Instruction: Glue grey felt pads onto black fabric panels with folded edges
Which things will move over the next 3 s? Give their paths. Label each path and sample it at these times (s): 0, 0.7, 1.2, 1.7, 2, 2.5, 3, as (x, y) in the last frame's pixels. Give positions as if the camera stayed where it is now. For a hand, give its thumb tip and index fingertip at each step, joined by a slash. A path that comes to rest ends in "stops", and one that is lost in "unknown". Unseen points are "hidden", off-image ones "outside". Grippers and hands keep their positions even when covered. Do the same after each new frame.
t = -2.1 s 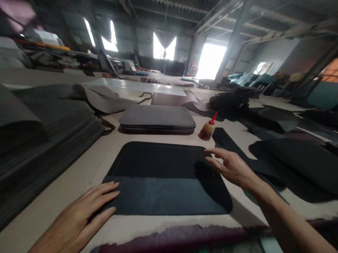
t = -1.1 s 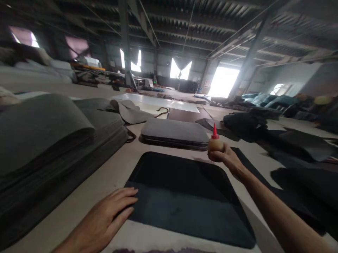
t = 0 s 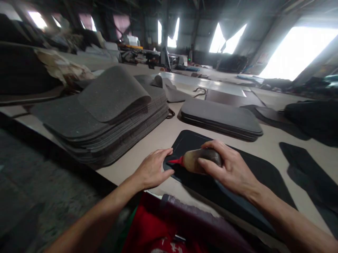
glue bottle with red nozzle: (198, 161) (189, 158) (188, 157) (196, 157) (189, 156) (193, 156) (215, 162)
left hand: (171, 170)/(173, 151) (171, 170)/(175, 161) stops
right hand: (203, 159)/(202, 153) (191, 156)/(192, 153) (191, 153)/(191, 150) (198, 150)/(198, 149) (191, 150)/(191, 148) (194, 151)/(195, 149) (215, 154)/(217, 154)

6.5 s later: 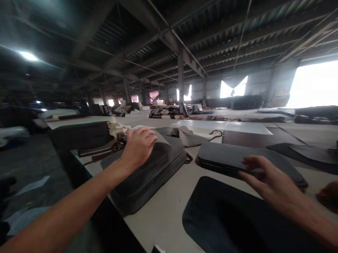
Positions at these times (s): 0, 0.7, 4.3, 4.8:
grey felt pad: (153, 146) (167, 145) outside outside
left hand: (153, 142)/(157, 140) (170, 163)/(167, 166) (189, 201)/(187, 208) (187, 203)/(185, 209)
right hand: (242, 172)/(245, 163) (193, 135)/(193, 133) unknown

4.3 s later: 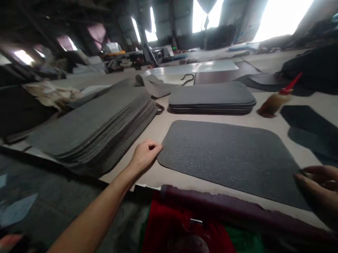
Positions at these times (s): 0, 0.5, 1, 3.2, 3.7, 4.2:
grey felt pad: (227, 156) (231, 157) (228, 144) (228, 144) (228, 144) (216, 106)
left hand: (163, 145)/(162, 151) (161, 147)/(160, 152) (170, 138)/(170, 136) unknown

